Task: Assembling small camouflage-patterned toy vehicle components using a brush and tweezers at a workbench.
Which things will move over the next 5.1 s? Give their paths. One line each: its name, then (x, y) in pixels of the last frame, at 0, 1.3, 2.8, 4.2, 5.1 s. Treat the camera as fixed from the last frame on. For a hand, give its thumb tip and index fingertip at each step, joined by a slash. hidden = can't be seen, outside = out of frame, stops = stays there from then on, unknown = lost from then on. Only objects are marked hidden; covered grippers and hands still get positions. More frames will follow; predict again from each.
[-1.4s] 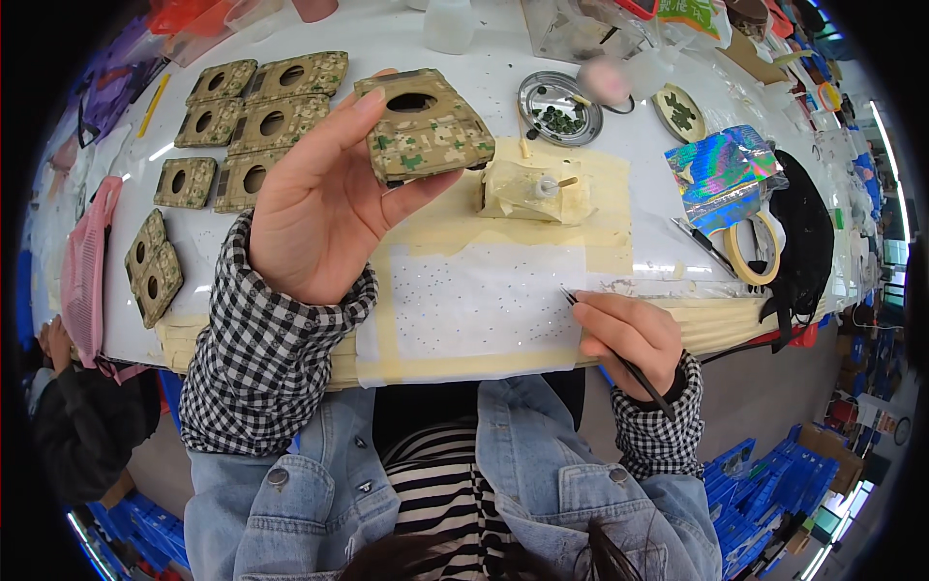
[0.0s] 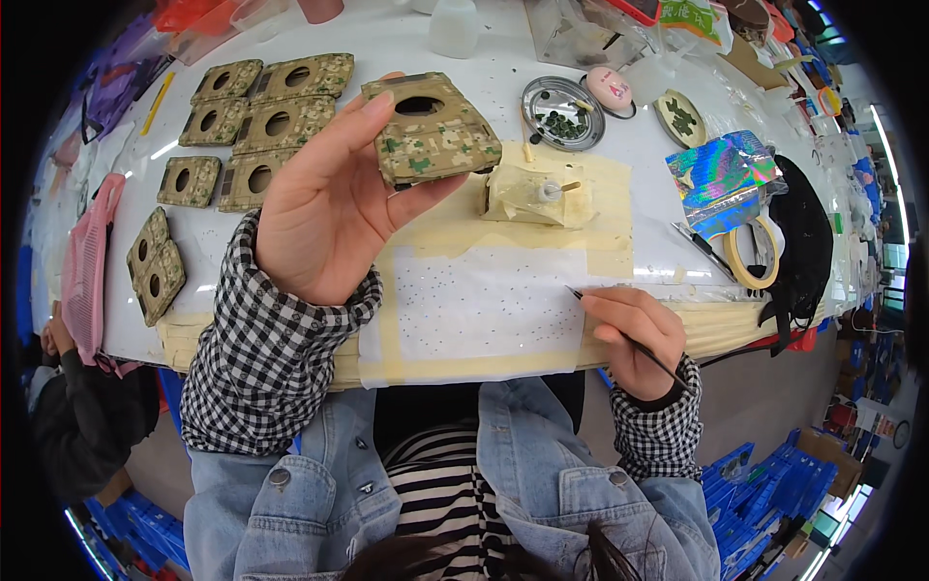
black tweezers: (631, 341) (652, 302) (640, 325) (634, 335) (632, 329)
left hand: (363, 98)/(430, 91) (377, 110)/(392, 74) (343, 95)/(395, 111) (310, 82)/(384, 123) (309, 81)/(384, 125)
right hand: (584, 331)/(591, 302) (624, 291)/(606, 282) (598, 316)/(597, 297) (587, 330)/(591, 300) (593, 322)/(594, 299)

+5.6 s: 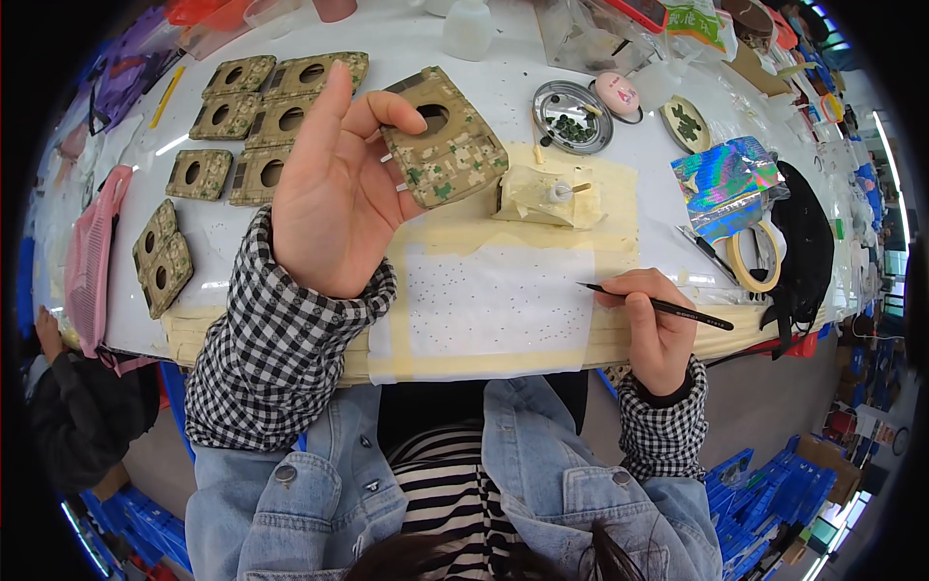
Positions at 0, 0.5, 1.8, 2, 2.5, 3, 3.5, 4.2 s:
camouflage toy tank hull: (443, 137) (444, 140) (477, 178) (489, 192) (497, 204) (494, 206) stops
black tweezers: (656, 304) (685, 305) (635, 279) (671, 210) (668, 188) (666, 188) (662, 183) (672, 220)
left hand: (330, 75)/(409, 121) (361, 90)/(407, 130) (481, 170)/(491, 190) (490, 190)/(500, 204) (493, 198)/(505, 216) (492, 192)/(509, 215) (497, 197)/(513, 215) (478, 177)/(518, 170)
right hand: (625, 292)/(610, 287) (658, 292)/(643, 272) (568, 284)/(561, 204) (672, 213)/(597, 179) (681, 170)/(597, 171) (666, 164)/(587, 174) (661, 161)/(588, 175) (660, 216)/(591, 207)

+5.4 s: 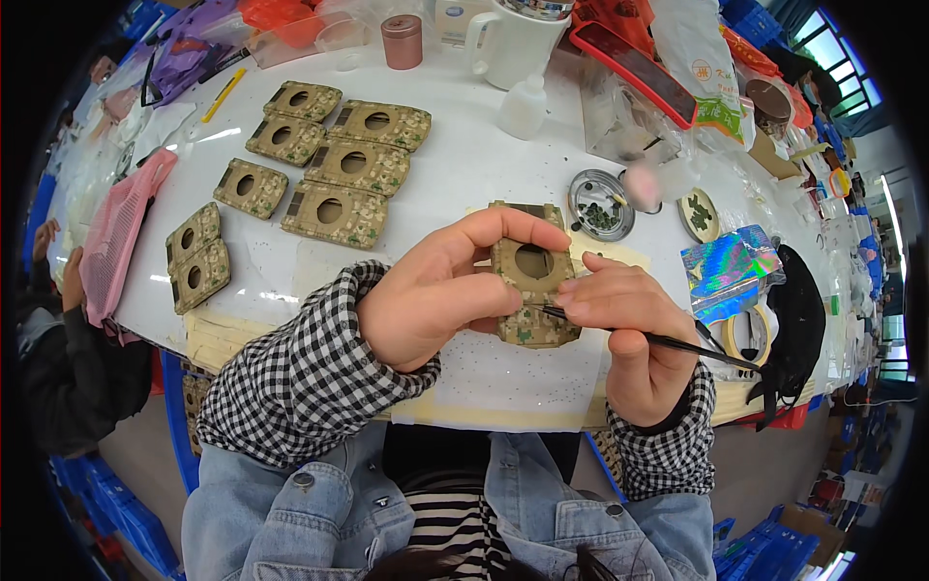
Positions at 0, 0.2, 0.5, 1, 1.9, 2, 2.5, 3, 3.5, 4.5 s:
camouflage toy tank hull: (534, 277) (534, 277) (532, 278) (533, 281) (534, 279) (527, 266) (510, 249) (516, 261) (523, 271) (516, 260)
black tweezers: (652, 337) (651, 338) (648, 344) (651, 345) (656, 337) (694, 323) (644, 311) (692, 336) (644, 315) (672, 319)
thin glue applicator needle: (600, 277) (600, 277) (600, 277) (600, 277) (600, 277) (600, 277) (600, 277) (623, 287) (556, 278) (617, 272)
left hand: (516, 296)/(556, 242) (516, 301)/(556, 243) (511, 313)/(551, 246) (505, 315)/(553, 248) (519, 272)/(558, 237) (516, 243)/(547, 233) (454, 169)/(506, 231) (455, 164)/(543, 221) (464, 170)/(551, 227) (489, 199)/(506, 246)
right hand: (594, 340)/(571, 311) (593, 342)/(572, 310) (583, 355)/(566, 313) (599, 356)/(573, 315) (643, 346)/(603, 304) (683, 330)/(644, 293) (611, 284)/(623, 260) (633, 294)/(649, 275) (585, 286)/(591, 275) (636, 271)/(645, 263)

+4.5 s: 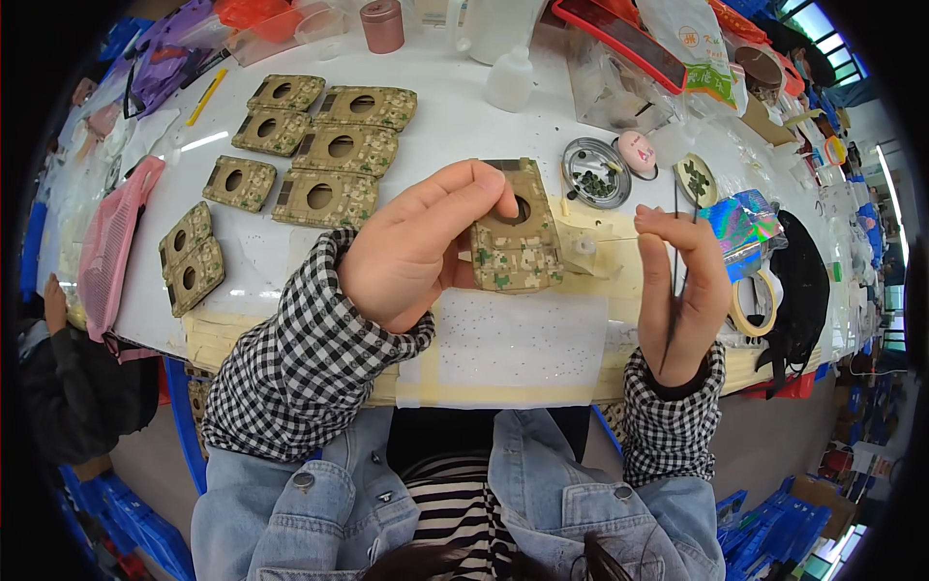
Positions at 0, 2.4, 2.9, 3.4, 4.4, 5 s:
black tweezers: (678, 283) (633, 328) hidden hidden (635, 339) (619, 402)
thin glue applicator needle: (618, 238) (593, 252) stops
left hand: (481, 169)/(502, 215) (439, 138)/(507, 201) unknown
right hand: (637, 236)/(647, 227) (602, 323)/(599, 324) unknown

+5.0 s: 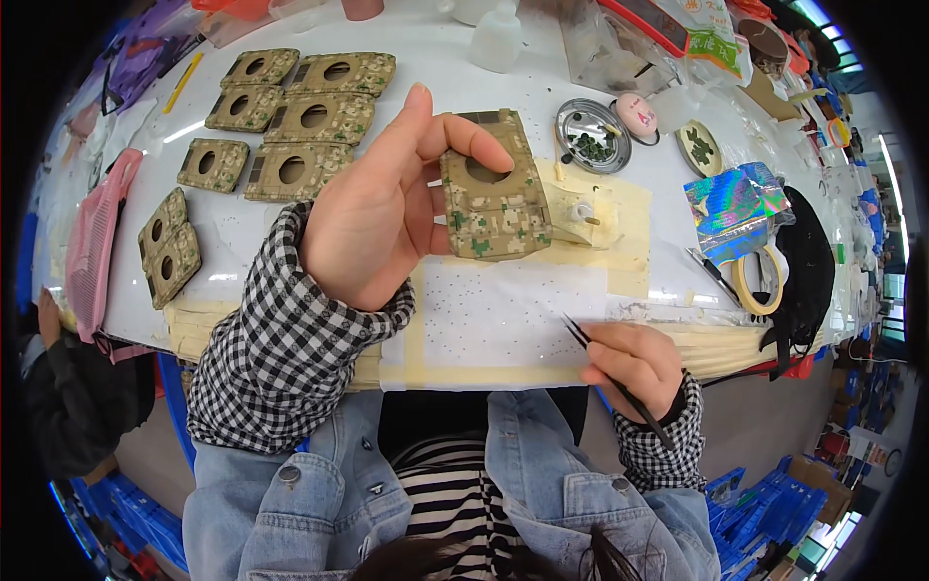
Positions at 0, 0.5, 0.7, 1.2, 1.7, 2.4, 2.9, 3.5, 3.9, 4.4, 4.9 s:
camouflage toy tank hull: (493, 186) (494, 187) (497, 198) (505, 231) (508, 255) (514, 253) (514, 252) (509, 235) (502, 205) stops
black tweezers: (620, 383) (607, 381) (606, 381) (699, 261) (668, 182) (657, 182) (646, 178) (674, 185) (675, 260) (666, 273) (663, 278)
right hand: (576, 368)/(595, 346) (563, 369)/(579, 345) (564, 366)/(578, 345) (672, 253)/(658, 257) (642, 168)/(617, 194) (638, 161)/(609, 184) (645, 149)/(604, 180) (677, 160)/(632, 178) (623, 260)/(611, 235) (591, 274)/(592, 240) (580, 277)/(588, 245)

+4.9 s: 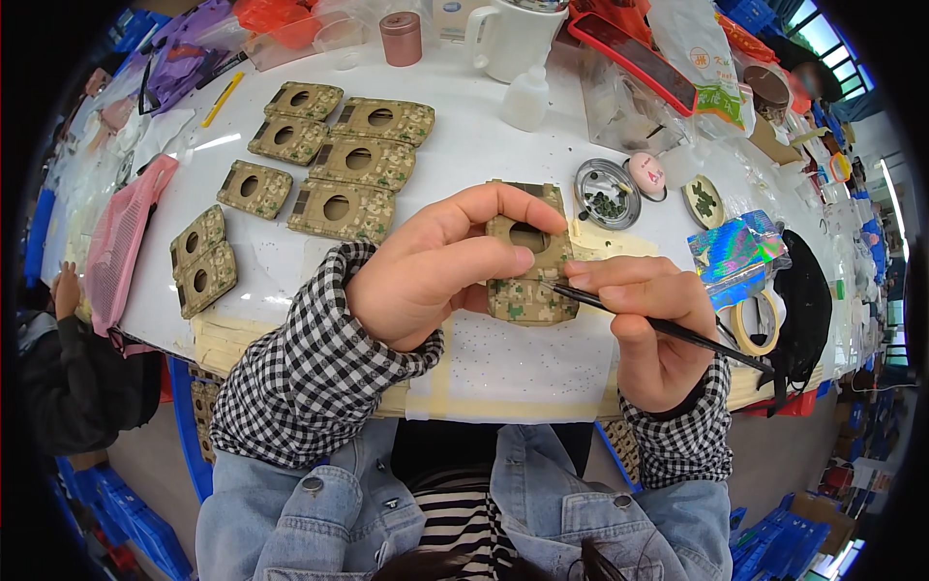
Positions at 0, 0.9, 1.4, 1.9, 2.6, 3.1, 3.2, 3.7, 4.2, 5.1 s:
camouflage toy tank hull: (530, 257) (530, 256) (530, 255) (531, 256) (531, 255) (532, 254) (524, 246) (513, 227) (518, 237) (514, 240)
black tweezers: (662, 325) (658, 332) (658, 331) (660, 330) (663, 328) (667, 319) (679, 308) (716, 306) (699, 295) (697, 294)
left hand: (528, 253)/(555, 226) (527, 272)/(553, 226) stops

